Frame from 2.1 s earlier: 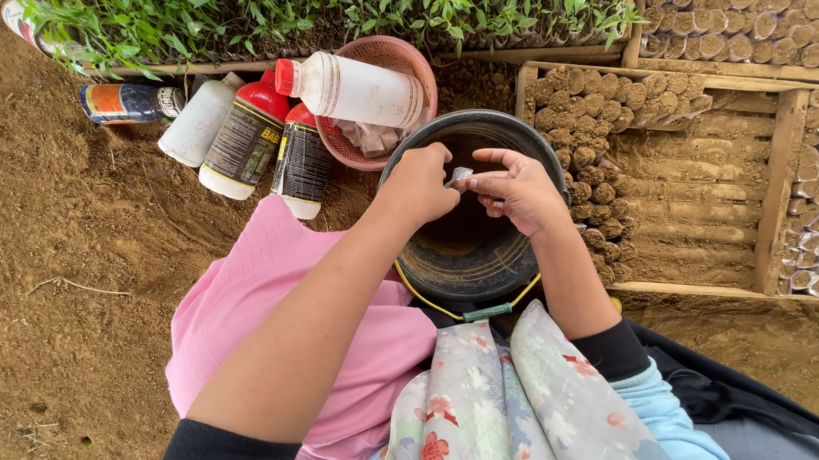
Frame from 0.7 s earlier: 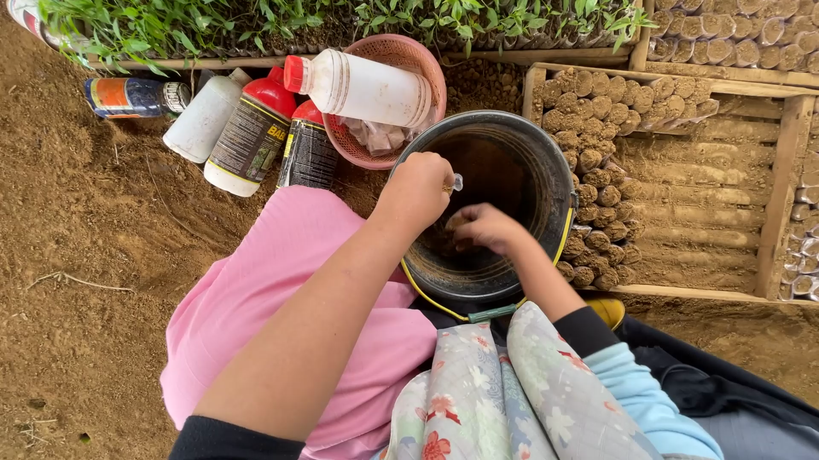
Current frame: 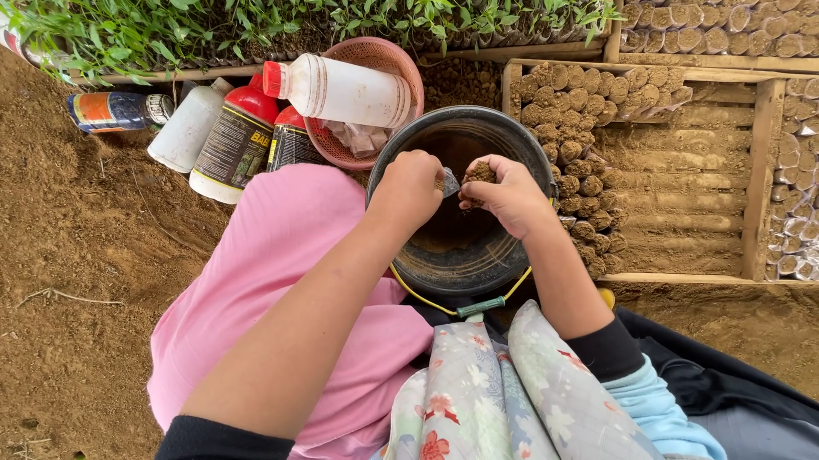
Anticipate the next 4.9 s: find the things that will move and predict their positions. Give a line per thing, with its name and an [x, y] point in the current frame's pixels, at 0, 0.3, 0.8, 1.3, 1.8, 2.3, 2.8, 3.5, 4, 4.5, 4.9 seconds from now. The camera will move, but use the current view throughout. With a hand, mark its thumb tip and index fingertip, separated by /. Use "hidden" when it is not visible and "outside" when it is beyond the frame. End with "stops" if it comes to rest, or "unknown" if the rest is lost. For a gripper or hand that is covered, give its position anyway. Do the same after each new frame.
left hand: [432, 188]/[439, 179] [438, 193]/[446, 180] [441, 197]/[449, 179] [442, 193]/[454, 180] [440, 192]/[452, 172] [443, 194]/[449, 178] [437, 194]/[448, 176] [443, 197]/[450, 176] [441, 188]/[458, 184] [436, 191]/[453, 173] [436, 195]/[453, 176]
right hand: [462, 189]/[466, 173] [463, 190]/[456, 171] [460, 196]/[451, 175] [459, 188]/[462, 171] [468, 176]/[465, 165] [432, 246]/[441, 234] [455, 216]/[447, 205] [462, 196]/[454, 173] [482, 204]/[454, 189] [476, 210]/[468, 205] [427, 254]/[426, 246]

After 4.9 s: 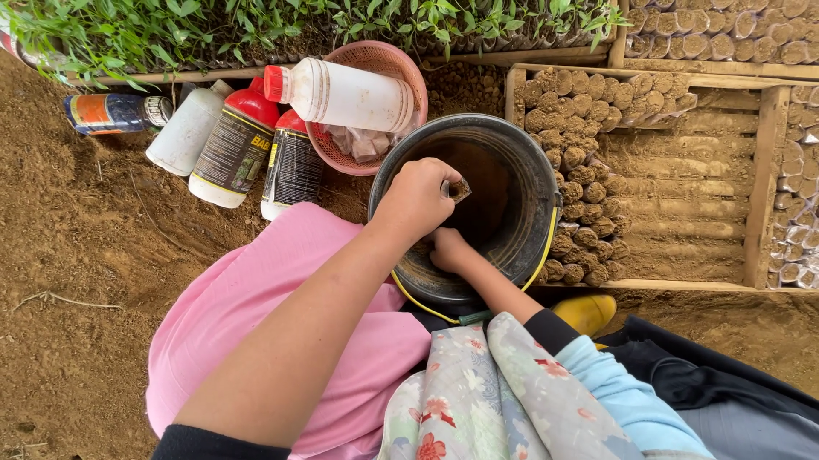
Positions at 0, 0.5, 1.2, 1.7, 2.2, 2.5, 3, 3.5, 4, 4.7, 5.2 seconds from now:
small clear plastic seedling bag: [457, 189] [459, 190] [465, 188] [482, 184] [477, 190] [480, 192] [478, 184] [483, 188] [472, 188] stops
left hand: [440, 197]/[457, 178] [448, 203]/[459, 181] [455, 200]/[466, 179] [457, 200]/[479, 153] [469, 204]/[488, 151] [468, 206]/[480, 173] [478, 202]/[485, 177] [486, 213]/[488, 178] [463, 209]/[468, 193] [463, 210]/[468, 195] [466, 210]/[477, 185]
right hand: [430, 255]/[428, 247] [486, 199]/[477, 179] [477, 187]/[483, 167] [489, 190]/[488, 150] [493, 190]/[498, 138] [494, 192]/[485, 154] [484, 207]/[484, 200] [468, 218]/[472, 202] [497, 184]/[492, 167] [508, 205]/[481, 175] [510, 212]/[479, 193]

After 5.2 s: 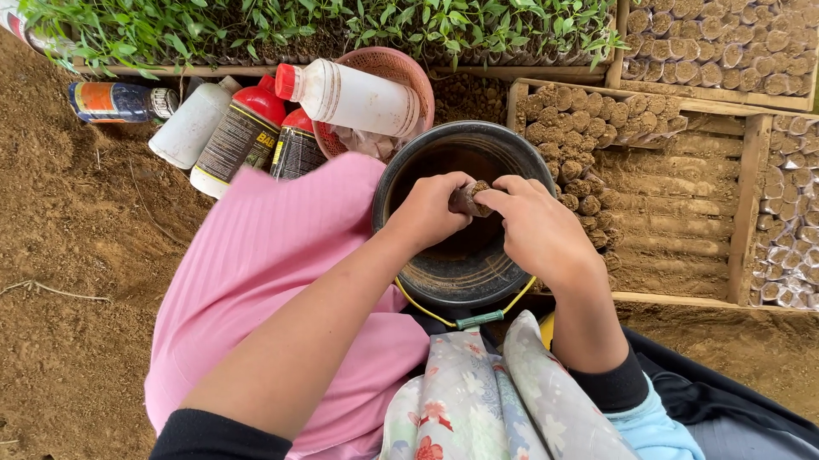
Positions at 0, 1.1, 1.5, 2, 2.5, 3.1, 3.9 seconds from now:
right hand: [510, 220]/[481, 201] [438, 223]/[429, 219] [425, 236]/[420, 231] [492, 203]/[483, 188] [498, 205]/[478, 191] [501, 206]/[482, 193] [516, 209]/[482, 206]

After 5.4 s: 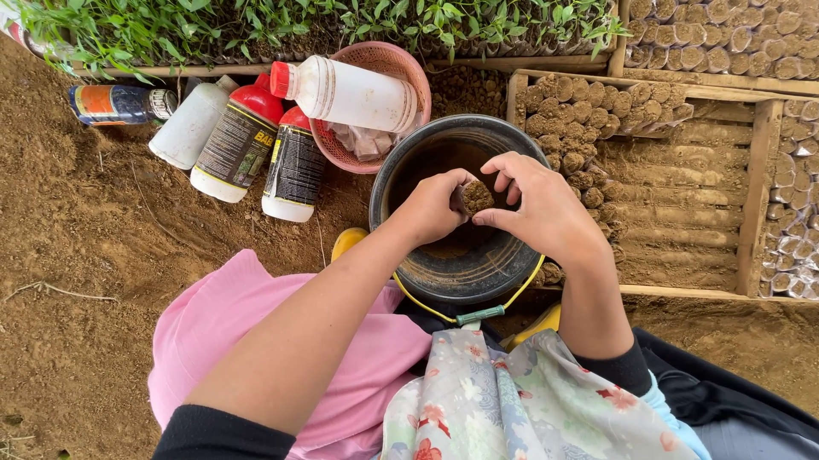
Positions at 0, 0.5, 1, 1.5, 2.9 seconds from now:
small clear plastic seedling bag: [471, 198] [464, 196] [536, 179] [605, 172] [583, 170]
left hand: [464, 215]/[474, 195] [465, 211]/[471, 195] [538, 201]/[541, 151] [594, 171]/[597, 95] [435, 252]/[443, 197]
right hand: [480, 216]/[488, 172] [488, 255]/[471, 174] [552, 228]/[540, 153] [614, 190]/[603, 162] [606, 182]/[597, 152]

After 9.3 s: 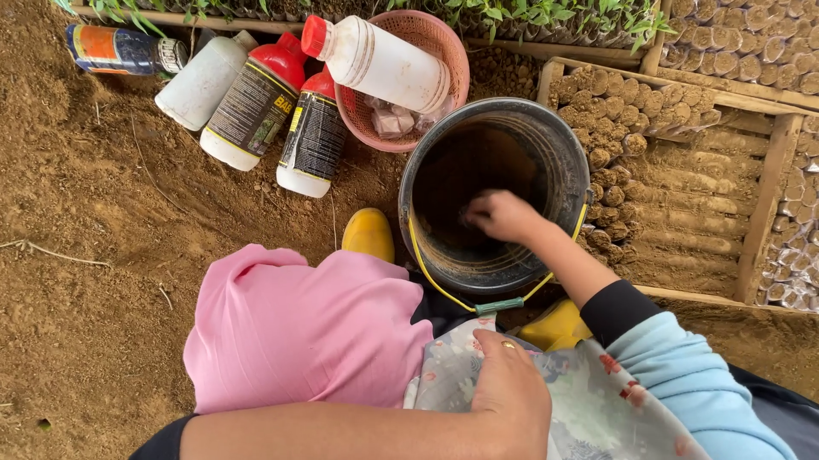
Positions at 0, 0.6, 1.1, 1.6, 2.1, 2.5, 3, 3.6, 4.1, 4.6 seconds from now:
small clear plastic seedling bag: [468, 217] [459, 211] [496, 186] [491, 199] [492, 176] [484, 169] [482, 176] [475, 176] [465, 174] [459, 179]
right hand: [471, 219]/[470, 218] [467, 212]/[461, 212] [494, 185]/[493, 183] [476, 188]/[485, 199] [510, 187]/[511, 182] [504, 181]/[502, 175] [495, 183]/[493, 177] [438, 204]/[442, 198] [432, 242]/[427, 230] [476, 201]/[466, 190]

